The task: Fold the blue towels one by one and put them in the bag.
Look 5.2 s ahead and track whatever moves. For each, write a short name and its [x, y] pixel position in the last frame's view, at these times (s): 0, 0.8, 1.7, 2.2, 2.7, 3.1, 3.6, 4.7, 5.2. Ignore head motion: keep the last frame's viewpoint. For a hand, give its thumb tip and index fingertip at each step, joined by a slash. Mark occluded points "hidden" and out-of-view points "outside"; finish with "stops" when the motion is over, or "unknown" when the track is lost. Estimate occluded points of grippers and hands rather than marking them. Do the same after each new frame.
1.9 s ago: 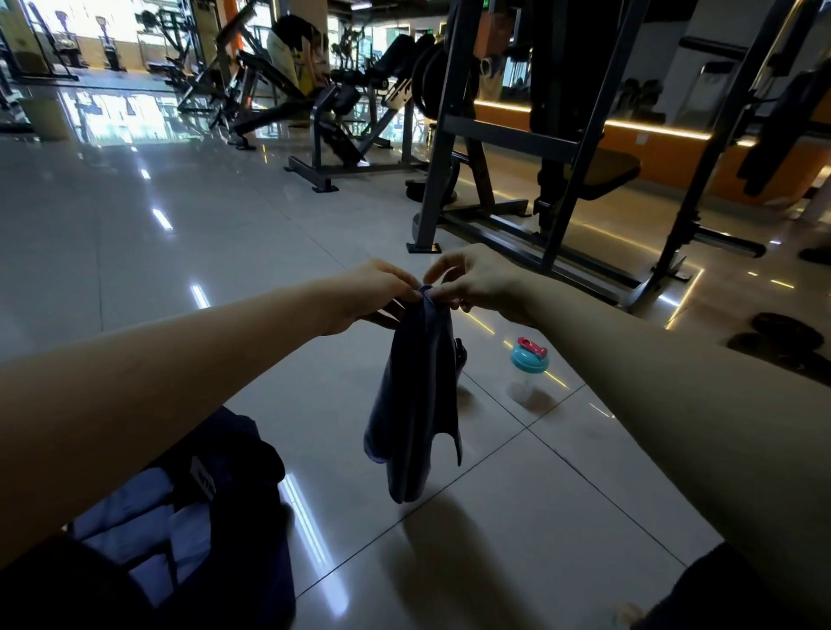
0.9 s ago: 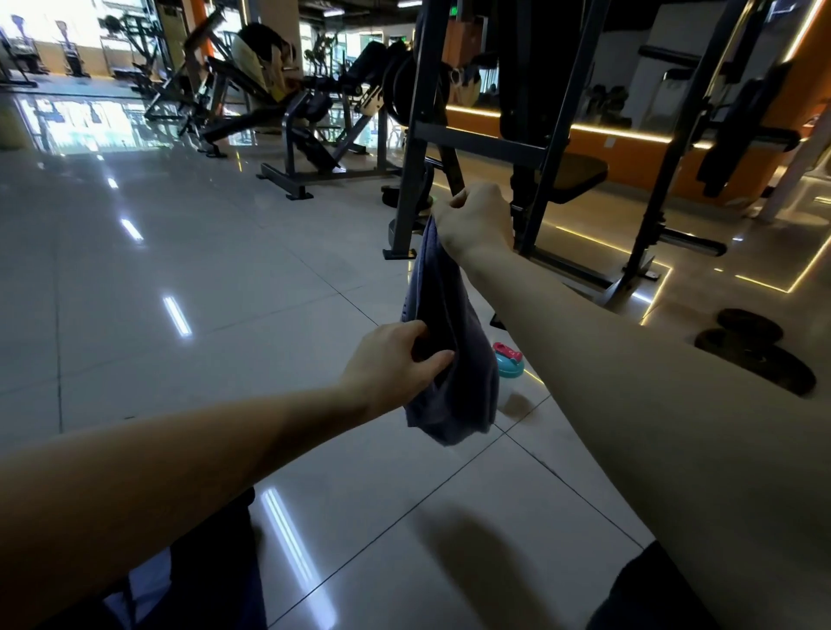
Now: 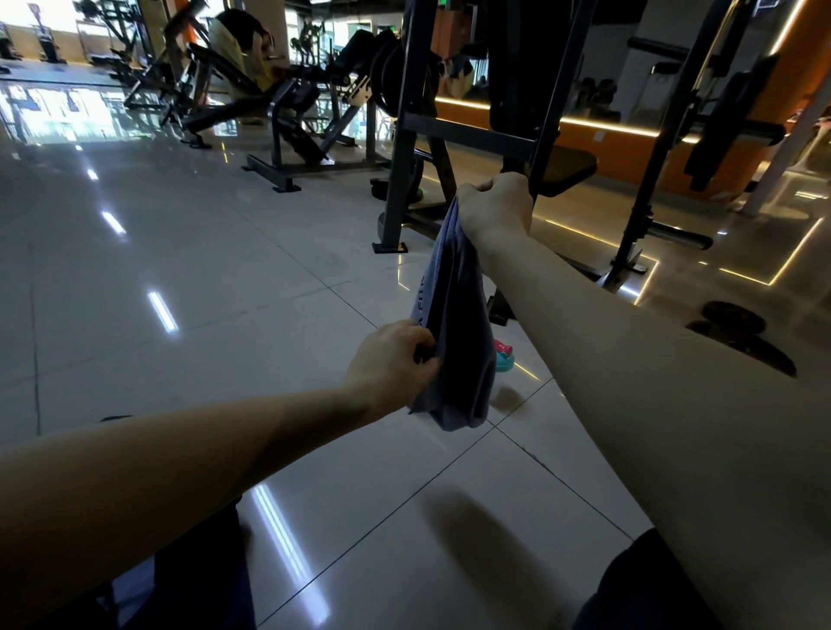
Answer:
blue towel: [454, 331] [380, 317] [392, 324] [350, 412] [409, 336] [396, 353] [514, 343] [371, 251] [381, 374]
left hand: [440, 353]/[433, 355] [296, 244]/[280, 257] [331, 250]/[338, 247] [376, 284]/[373, 283] [361, 313]/[367, 310] [315, 367]/[315, 362] [324, 345]/[324, 339] [308, 276]/[308, 277] [283, 288]/[273, 296]
right hand: [468, 181]/[468, 193] [478, 271]/[468, 272] [505, 286]/[507, 288] [383, 304]/[376, 303] [404, 228]/[393, 243] [485, 216]/[473, 219] [476, 239]/[468, 241] [471, 263]/[468, 258] [492, 278]/[487, 276]

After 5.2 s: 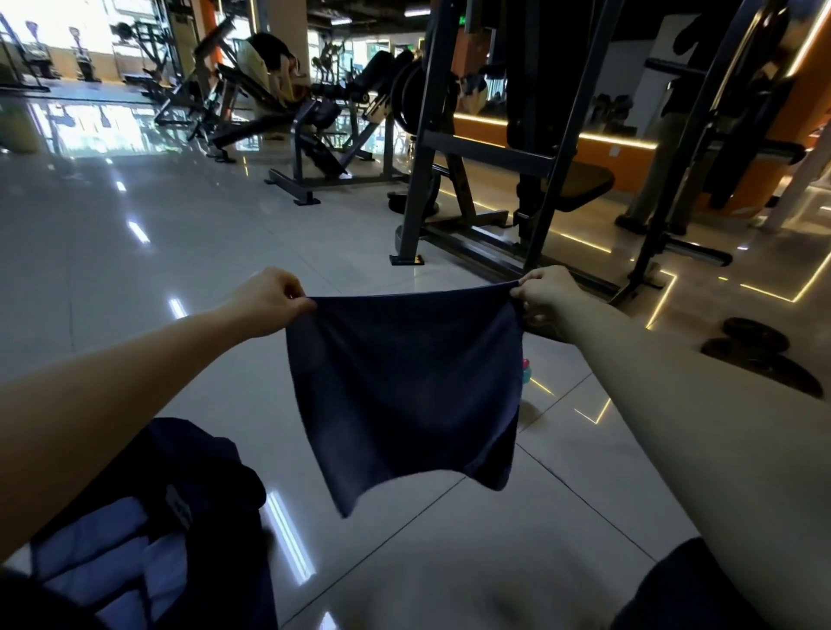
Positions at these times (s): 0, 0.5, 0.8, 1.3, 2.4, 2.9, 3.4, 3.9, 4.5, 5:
blue towel: [405, 383] [405, 387] [424, 494] [417, 574] [392, 575] [375, 566] [374, 556] [365, 569] [364, 573] [364, 583]
left hand: [315, 300]/[305, 307] [300, 360]/[298, 364] [298, 419]/[295, 420] [349, 529]/[341, 512] [353, 589]/[352, 595] [353, 552]/[348, 563] [356, 495]/[350, 497] [332, 509]/[320, 507] [320, 504]/[311, 489] [345, 518]/[340, 484]
right hand: [514, 293]/[508, 291] [514, 334]/[514, 334] [527, 368]/[524, 372] [494, 518]/[504, 520] [440, 567]/[438, 571] outside outside outside outside [389, 557]/[395, 527]

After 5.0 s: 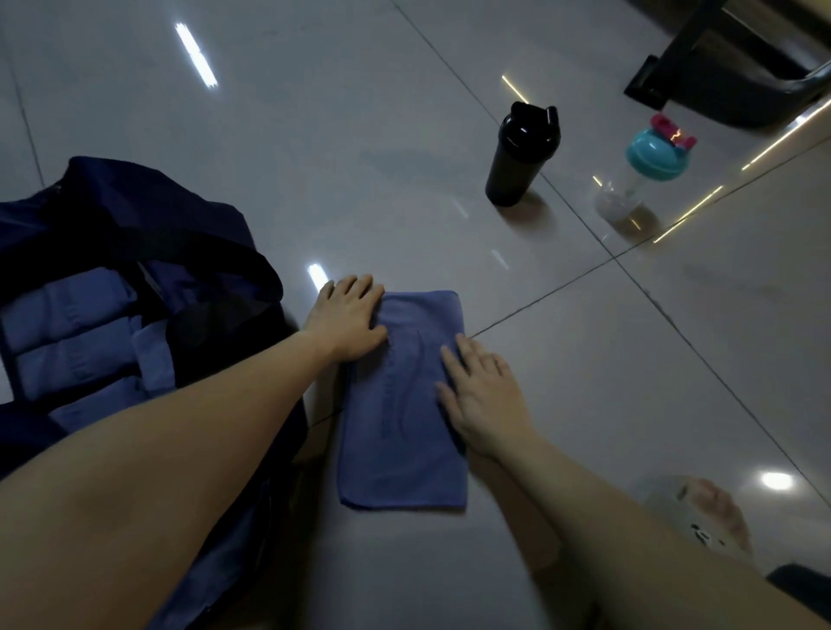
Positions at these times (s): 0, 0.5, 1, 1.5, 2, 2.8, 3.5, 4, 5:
blue towel: [405, 396] [406, 399] [429, 290] [429, 370] [429, 456] [427, 421] [428, 427] [425, 444] [420, 469]
left hand: [385, 325]/[379, 285] [379, 324]/[370, 312] [395, 224]/[397, 208] [365, 405]/[362, 394] [368, 444]/[378, 439] [381, 370]/[374, 379] [420, 426]/[401, 370] [408, 423]/[398, 391] [357, 517]/[363, 504]
right hand: [438, 381]/[447, 345] [431, 325]/[445, 310] [495, 246]/[489, 217] [489, 423]/[476, 408] [483, 463]/[483, 458] [476, 376]/[483, 387] [446, 440]/[456, 389] [446, 424]/[446, 390] [474, 532]/[464, 503]

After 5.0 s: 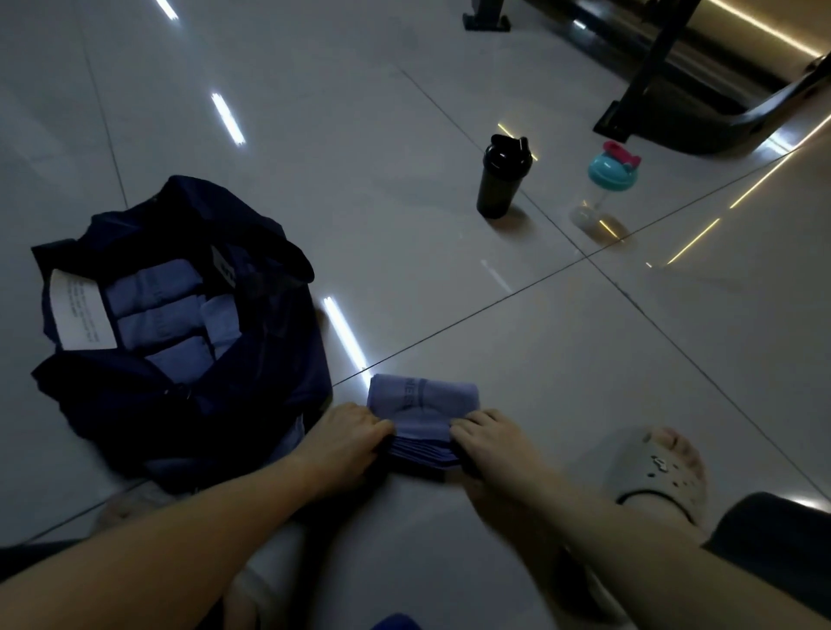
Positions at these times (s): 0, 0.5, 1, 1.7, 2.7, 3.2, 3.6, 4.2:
blue towel: [423, 416] [425, 408] [426, 402] [434, 395] [428, 276] [393, 247] [234, 265] [172, 236]
left hand: [372, 453]/[377, 441] [394, 424]/[389, 401] [392, 374]/[379, 392] [422, 418]/[417, 381] [443, 317]/[444, 308] [399, 314]/[399, 328] [161, 146]/[183, 191] [160, 170]/[160, 180]
right hand: [470, 468]/[461, 446] [458, 432]/[468, 424] [451, 383]/[466, 392] [453, 376]/[474, 389] [457, 230]/[436, 268] [382, 192]/[394, 201] [197, 220]/[218, 227] [201, 243]/[202, 240]

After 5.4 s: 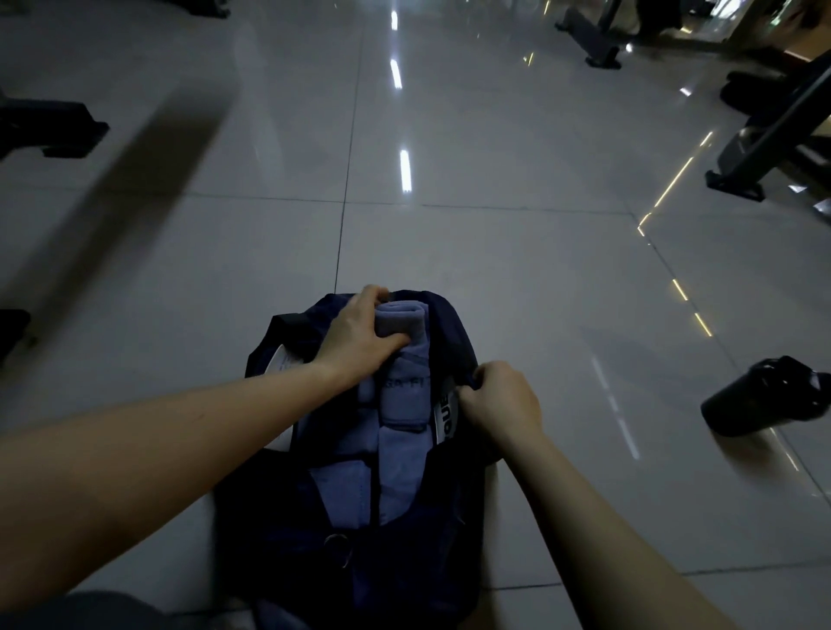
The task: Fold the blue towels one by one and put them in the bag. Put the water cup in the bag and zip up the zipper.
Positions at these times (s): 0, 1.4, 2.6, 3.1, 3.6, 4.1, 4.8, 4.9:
blue towel: [405, 368] [410, 362] [421, 379] [421, 379] [421, 379] [421, 379] hidden hidden
navy duffel bag: [357, 461] [362, 445] [353, 442] [360, 464] [440, 449] [590, 458] [599, 438] [599, 438]
left hand: [407, 336]/[392, 300] [418, 399]/[421, 345] [341, 300]/[337, 317] [292, 404]/[253, 391] [368, 362]/[361, 371] [542, 316]/[522, 329] [597, 437]/[555, 409] [601, 480]/[556, 425]
right hand: [462, 386]/[475, 399] [456, 289]/[459, 302] [456, 346]/[459, 364] [429, 411]/[464, 429] [566, 394]/[563, 401] [707, 410]/[706, 423] [781, 394]/[815, 348] [761, 399]/[805, 337]

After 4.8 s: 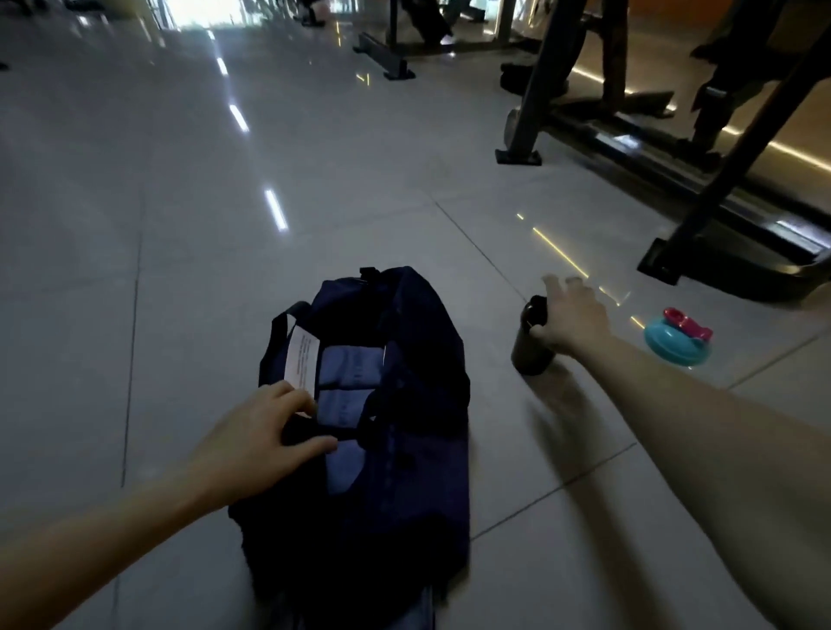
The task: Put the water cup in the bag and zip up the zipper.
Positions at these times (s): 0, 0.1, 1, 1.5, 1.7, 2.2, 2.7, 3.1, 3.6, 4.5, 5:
navy duffel bag: [364, 435] [369, 434] [344, 470] [322, 483] [320, 481] [334, 475] [336, 476] [374, 507] [393, 480] [401, 458] [401, 452]
black shaker bottle: [534, 338] [535, 337] [472, 400] [370, 549] [332, 559] [366, 544] [377, 540] [517, 488] [483, 510] [491, 493] [486, 473]
left hand: [339, 439]/[318, 423] [343, 482]/[326, 437] [341, 537]/[328, 525] [344, 459]/[324, 479] [353, 469]/[338, 477] [259, 542]/[240, 515] [351, 466]/[353, 462] [452, 446]/[429, 470] [404, 450]/[383, 473] [481, 461]/[463, 478] [484, 475]/[459, 489]
right hand: [534, 331]/[547, 284] [530, 339]/[545, 277] [451, 420]/[493, 364] outside/[373, 518] outside/[311, 548] [349, 619]/[365, 525] [342, 612]/[397, 513] [501, 533]/[548, 458] [483, 577]/[506, 481] [484, 545]/[525, 468] [476, 516]/[509, 459]

